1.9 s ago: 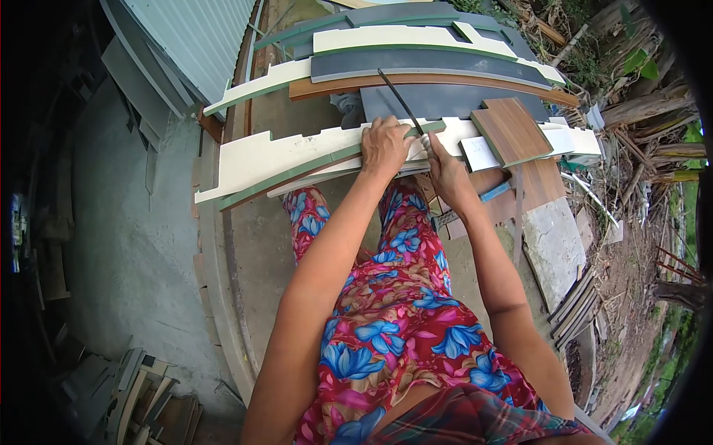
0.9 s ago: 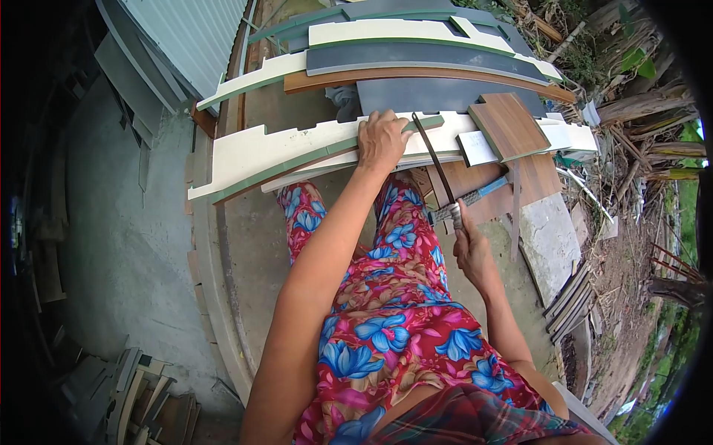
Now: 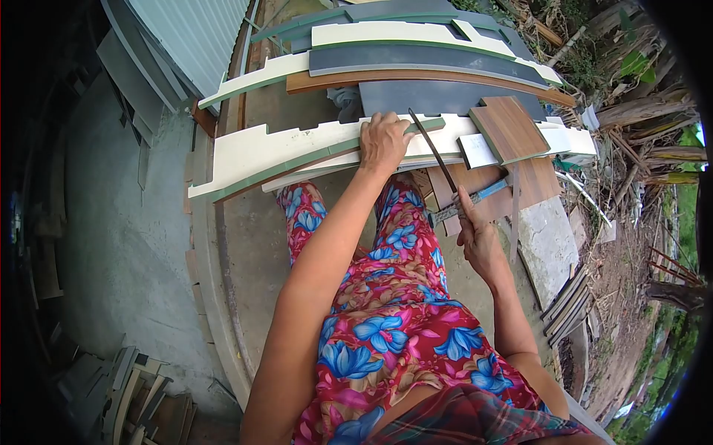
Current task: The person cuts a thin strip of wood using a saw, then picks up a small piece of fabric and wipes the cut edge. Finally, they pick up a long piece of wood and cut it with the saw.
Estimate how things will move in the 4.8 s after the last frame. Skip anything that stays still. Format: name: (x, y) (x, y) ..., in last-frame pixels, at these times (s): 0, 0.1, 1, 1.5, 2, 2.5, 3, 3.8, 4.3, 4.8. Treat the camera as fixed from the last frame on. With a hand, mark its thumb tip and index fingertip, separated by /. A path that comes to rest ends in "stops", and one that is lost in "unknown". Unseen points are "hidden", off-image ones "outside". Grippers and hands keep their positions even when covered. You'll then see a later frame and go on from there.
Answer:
hand saw blade with cloth-wrapped handle: (443, 168) (442, 164) (431, 151) (434, 175) (425, 143) (411, 110) (441, 186) (442, 165) (432, 163) (413, 111)
right hand: (465, 224)/(462, 191) (464, 218)/(461, 184) (445, 201)/(447, 167) (442, 229)/(449, 198) (435, 200)/(441, 169) (427, 164)/(429, 132) (454, 244)/(458, 214) (453, 231)/(459, 201) (444, 222)/(450, 192) (428, 166)/(432, 133)

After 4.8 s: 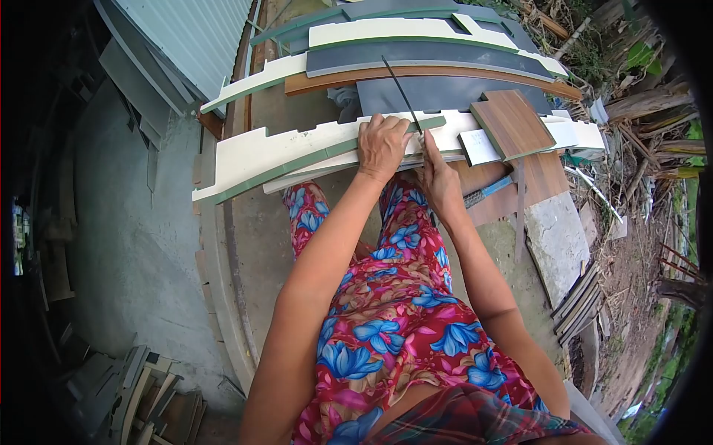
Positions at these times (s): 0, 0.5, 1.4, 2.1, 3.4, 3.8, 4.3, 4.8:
hand saw blade with cloth-wrapped handle: (410, 108) (431, 142) (426, 144) (652, 382) (611, 392) (607, 380) (636, 373) (572, 181)
left hand: (409, 137)/(406, 125) (415, 135)/(407, 130) (413, 135)/(406, 128) (409, 135)/(406, 123) (370, 146)/(364, 119) (283, 171)/(266, 144) (255, 189)/(246, 165) (262, 193)/(253, 177)
right hand: (427, 164)/(430, 131) (447, 190)/(449, 161) (440, 201)/(441, 173) (637, 384)/(642, 375) (620, 425)/(624, 419) unknown

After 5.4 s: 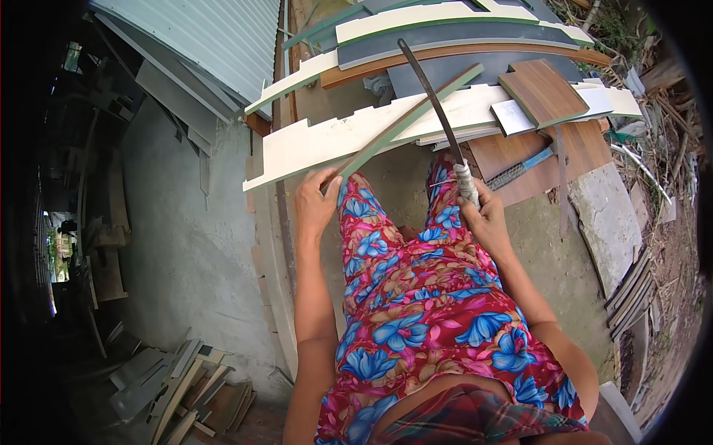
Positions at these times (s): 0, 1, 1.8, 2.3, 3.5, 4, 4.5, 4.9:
hand saw blade with cloth-wrapped handle: (447, 128) (453, 129) (450, 134) (404, 181) (393, 171) (385, 163) (372, 152) (351, 128)
thin green-edged wood strip: (398, 127) (400, 119) (385, 127) (387, 128) (378, 126) (376, 120) stops
left hand: (339, 179)/(330, 170) (354, 187)/(358, 189) (345, 180)/(350, 194) (350, 188)/(356, 189) (358, 160)/(347, 143) (357, 144)/(348, 136) stops
right hand: (458, 199)/(454, 184) (463, 197)/(457, 180) (461, 200)/(456, 188) (434, 215)/(430, 196) (431, 219)/(415, 186) (423, 213)/(406, 177) (412, 204)/(393, 165) (394, 177)/(376, 144)

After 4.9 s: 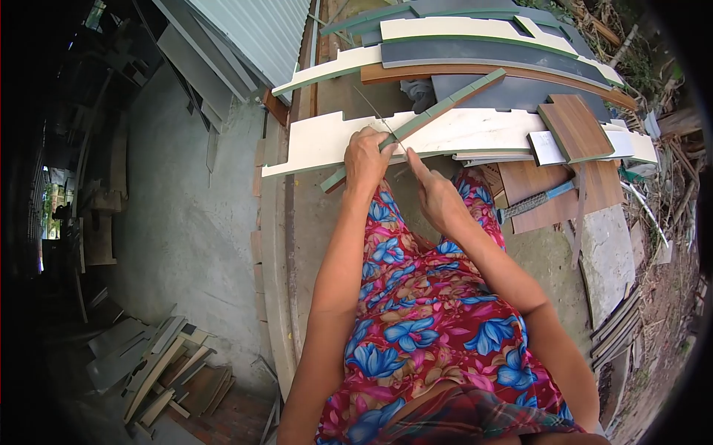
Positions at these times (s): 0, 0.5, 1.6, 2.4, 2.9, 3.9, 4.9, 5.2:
hand saw blade with cloth-wrapped handle: (391, 130) (380, 120) (405, 151) (378, 121) (389, 131) (420, 163) stops
thin green-edged wood strip: (412, 126) (412, 126) (408, 128) (407, 126) (407, 126) (405, 127) (432, 118) (432, 118)
left hand: (392, 146)/(385, 135) (390, 146)/(385, 135) (391, 145)/(386, 137) (390, 145)/(384, 136) (391, 145)/(386, 135) (354, 174)/(344, 160) (391, 150)/(387, 139) (394, 151)/(388, 139)
right hand: (426, 187)/(415, 151) (418, 170)/(404, 134) (445, 202)/(431, 165) (415, 162)/(402, 133) (427, 174)/(412, 143) (462, 224)/(451, 187) (452, 219)/(441, 182) (450, 223)/(440, 185)

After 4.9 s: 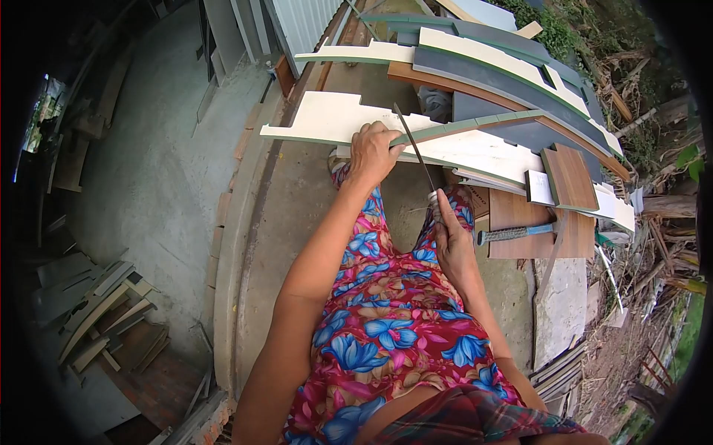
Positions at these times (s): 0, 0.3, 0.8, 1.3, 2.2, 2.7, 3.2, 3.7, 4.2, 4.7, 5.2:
hand saw blade with cloth-wrapped handle: (423, 165) (422, 167) (408, 136) (422, 166) (398, 118) (399, 121) (409, 143) (419, 163) (417, 154) (454, 164) (469, 176)
left hand: (400, 147)/(399, 134) (401, 148)/(399, 135) (402, 147)/(401, 135) (404, 148)/(400, 140) (404, 147)/(398, 137) (403, 146)/(398, 136) (402, 148)/(397, 135) (400, 149)/(396, 136) (407, 153)/(400, 141) (405, 151)/(400, 139) (413, 151)/(414, 141)
right hand: (443, 227)/(443, 189) (440, 230)/(441, 193) (433, 198)/(428, 157) (447, 231)/(437, 187) (424, 179)/(418, 137) (428, 178)/(420, 139) (435, 201)/(430, 158) (444, 225)/(438, 181) (436, 217)/(435, 175) (467, 243)/(474, 203) (474, 238)/(481, 203)

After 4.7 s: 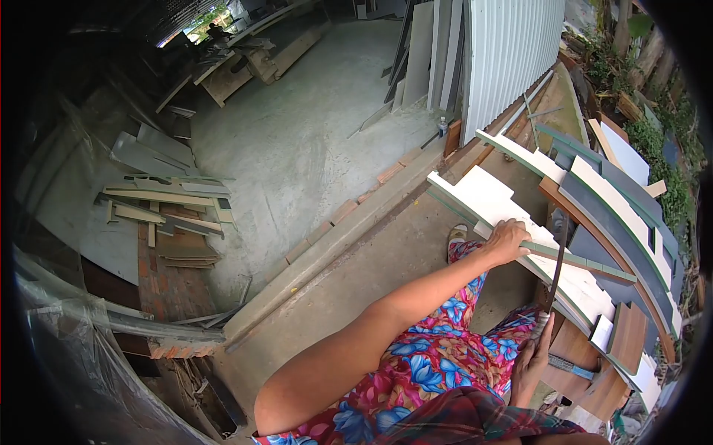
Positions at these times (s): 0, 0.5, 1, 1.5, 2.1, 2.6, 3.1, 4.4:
hand saw blade with cloth-wrapped handle: (556, 278) (561, 293) (538, 279) (524, 273) (525, 270) (527, 230) (527, 227) (525, 269)
left hand: (526, 254)/(526, 242) (530, 256)/(535, 249) (495, 250)/(497, 235) (517, 255)/(519, 242) stops
right hand: (532, 344)/(554, 314) (538, 343)/(558, 318) (521, 335)/(540, 307) (509, 326)/(527, 298) (509, 326)/(529, 290) (518, 284)/(533, 252) (519, 285)/(533, 254) (509, 317)/(530, 289)

